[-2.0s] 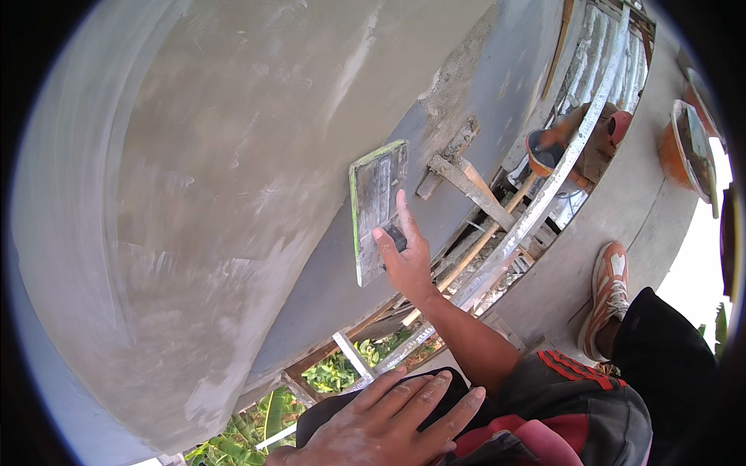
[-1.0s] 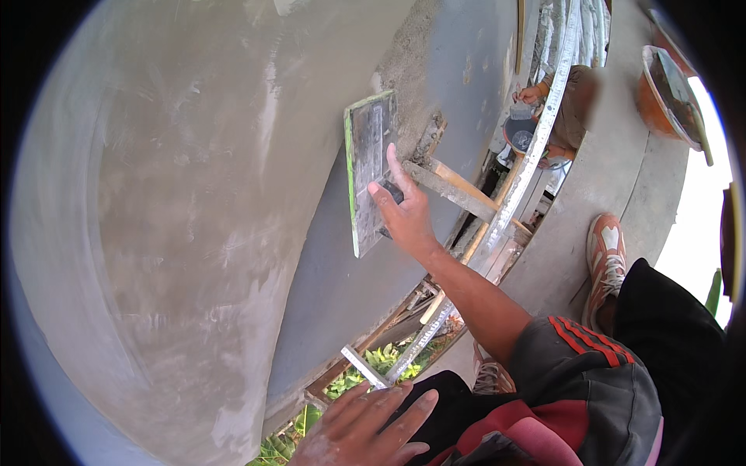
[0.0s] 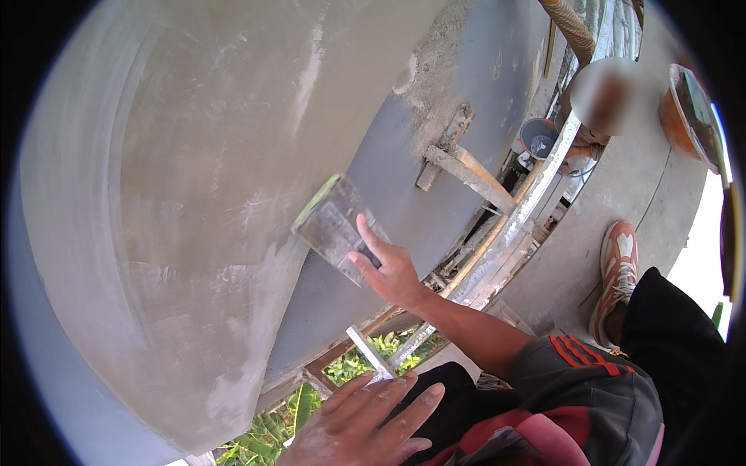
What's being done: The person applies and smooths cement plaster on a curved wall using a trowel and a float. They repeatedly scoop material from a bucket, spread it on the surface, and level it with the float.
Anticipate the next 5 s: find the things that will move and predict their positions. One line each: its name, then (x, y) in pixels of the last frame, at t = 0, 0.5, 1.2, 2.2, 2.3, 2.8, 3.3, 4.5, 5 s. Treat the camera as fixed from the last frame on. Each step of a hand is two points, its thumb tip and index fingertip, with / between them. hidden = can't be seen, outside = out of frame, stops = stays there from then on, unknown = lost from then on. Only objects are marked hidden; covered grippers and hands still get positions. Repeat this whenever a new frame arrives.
green plastering float: (342, 230) (365, 202) (349, 262) (350, 254) (361, 208) (366, 161) (419, 83) (471, 130) (481, 81)
left hand: (421, 450)/(442, 392) (403, 462)/(416, 411) (415, 451)/(434, 398) outside/(432, 424) outside/(424, 423) (417, 459)/(436, 407) (419, 445)/(431, 389) (415, 426)/(425, 371) (416, 437)/(427, 385)
right hand: (351, 258)/(361, 211) (357, 235)/(372, 191) (361, 268)/(358, 230) (359, 274)/(348, 245) (361, 240)/(363, 201) (369, 203)/(378, 157) (420, 97)/(436, 65) (427, 162)/(442, 125) (395, 109)/(380, 76)

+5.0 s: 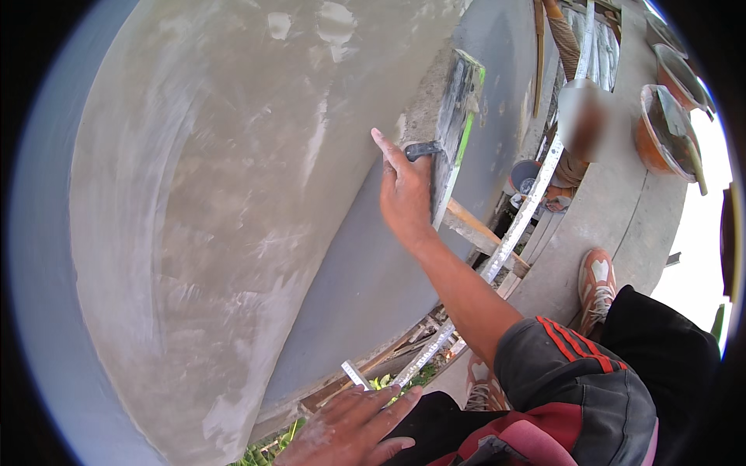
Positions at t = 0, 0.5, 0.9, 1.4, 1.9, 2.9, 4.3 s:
green plastering float: (458, 137) (459, 135) (476, 144) (440, 197) (402, 160) (375, 153) (448, 109)
left hand: (403, 443)/(410, 394) (404, 448)/(409, 399) (403, 448)/(412, 396) (408, 448)/(414, 399) (416, 447)/(432, 395) (420, 442)/(433, 385) (269, 104)/(285, 56)
right hand: (386, 165)/(374, 136) (381, 162)/(373, 140) (385, 168)/(395, 167) (426, 222)/(451, 189) (402, 180)/(421, 143) (379, 179)/(390, 135) (453, 107)/(462, 100)

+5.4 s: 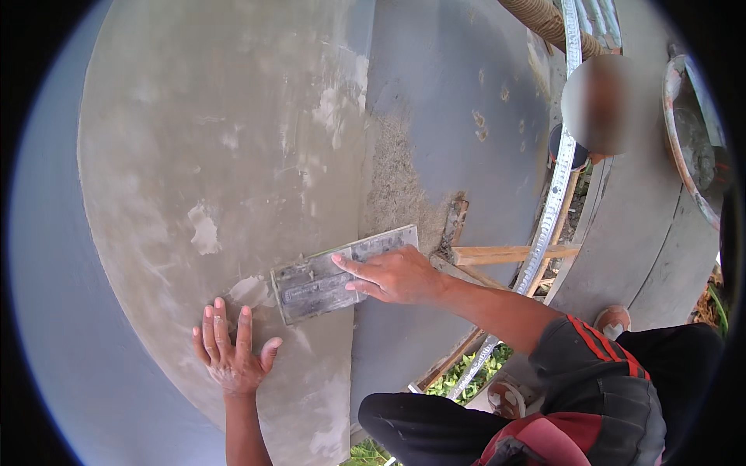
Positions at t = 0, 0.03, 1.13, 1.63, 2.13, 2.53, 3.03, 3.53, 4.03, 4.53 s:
green plastering float: (344, 275) (345, 278) (370, 129) (354, 208) (362, 345) (406, 228) (374, 247) (360, 280) (376, 215) (366, 213)
left hand: (276, 339)/(242, 306) (274, 339)/(241, 306) (273, 339)/(241, 303) (271, 341)/(238, 300) (264, 345)/(233, 297) (259, 343)/(225, 301) (252, 345)/(220, 307) stops
right hand: (355, 273)/(341, 237) (356, 265)/(344, 227) (375, 150)/(383, 116) (363, 234)/(368, 187) (368, 347)/(355, 316) (419, 216)/(403, 212) (381, 242)/(376, 259) (362, 274)/(361, 291) (384, 210)/(373, 226) (373, 208)/(360, 223)

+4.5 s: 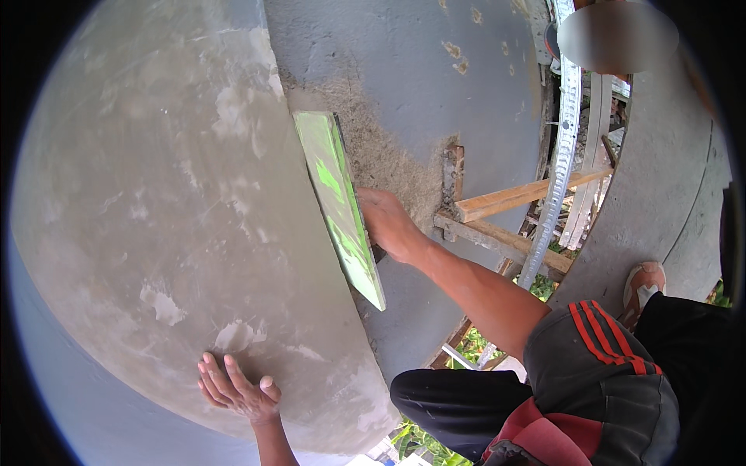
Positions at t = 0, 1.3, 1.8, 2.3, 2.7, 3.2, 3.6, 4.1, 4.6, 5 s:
green plastering float: (340, 206) (350, 288) (385, 234) (382, 198) (348, 193) (360, 204) (365, 243) (386, 251) (374, 243) (393, 209)
right hand: (346, 198)/(337, 218) (355, 270)/(359, 284) (391, 230)/(378, 249) (405, 230)/(413, 186) (376, 225)/(377, 170) (382, 239)/(382, 185) (390, 264)/(381, 215) (406, 265)/(398, 222) (397, 261)/(381, 221) (418, 224)/(401, 189)

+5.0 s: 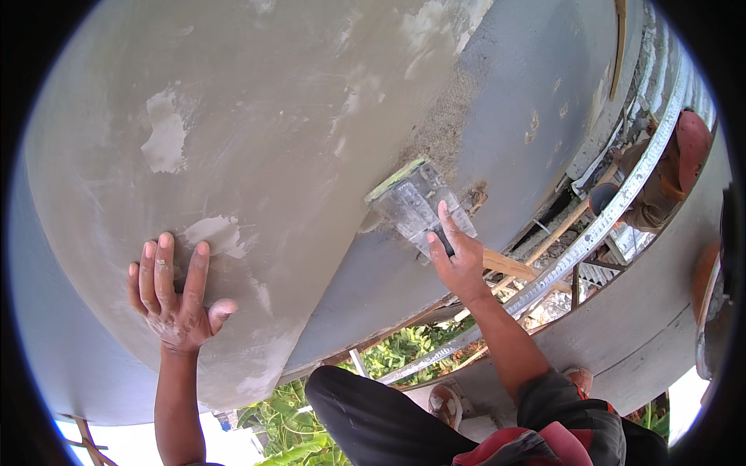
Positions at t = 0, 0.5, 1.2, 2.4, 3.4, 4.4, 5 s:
green plastering float: (422, 210) (415, 217) (499, 108) (666, 304) (640, 276) (634, 360) (613, 332)
left hand: (234, 306)/(199, 242) (240, 305)/(205, 242) (237, 306)/(202, 242) (333, 356)/(322, 330) (351, 367)/(346, 338) (383, 380)/(390, 352) (402, 384)/(411, 358)
right hand: (432, 235)/(444, 198) (438, 226)/(439, 191) (489, 149)/(504, 106) (672, 305)/(673, 262) (634, 258)/(639, 257) (635, 347)/(623, 332) (623, 319)/(613, 317)

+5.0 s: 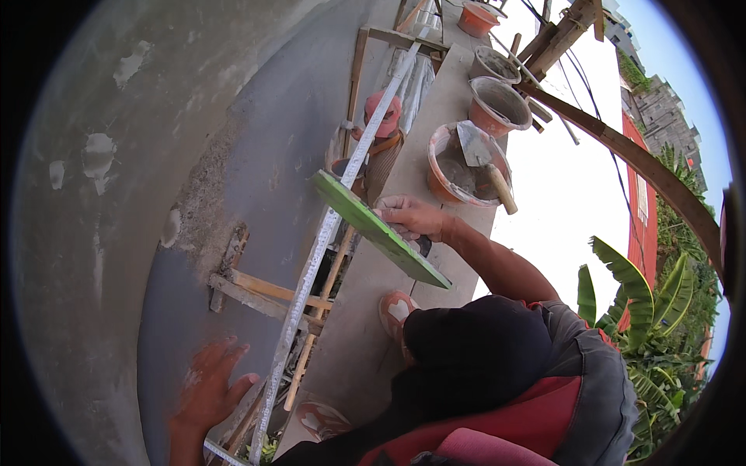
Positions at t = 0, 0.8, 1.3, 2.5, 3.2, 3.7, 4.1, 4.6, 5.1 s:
green plastering float: (380, 230) (362, 195) (394, 222) (408, 177) (328, 214) (275, 255) (276, 266) (267, 271) (272, 274)
metal trowel with wooden handle: (485, 163) (485, 163) (485, 163) (479, 182) (419, 179) (373, 234) (337, 248) (374, 177) (327, 230)
left hand: (252, 381)/(242, 350) (356, 238)/(340, 223) (399, 220)/(392, 208) (435, 191)/(413, 165) (312, 214)/(330, 217) (267, 261)/(285, 255) (257, 261)/(274, 254) (255, 265)/(271, 259) (256, 269)/(271, 263)
right hand: (378, 213)/(373, 224) (375, 238)/(355, 220) (490, 182)/(498, 168) (499, 190)/(498, 185) (437, 218)/(435, 210) (392, 247)/(390, 232) (375, 246)/(376, 257) (387, 225)/(390, 213) (366, 229)/(347, 210)

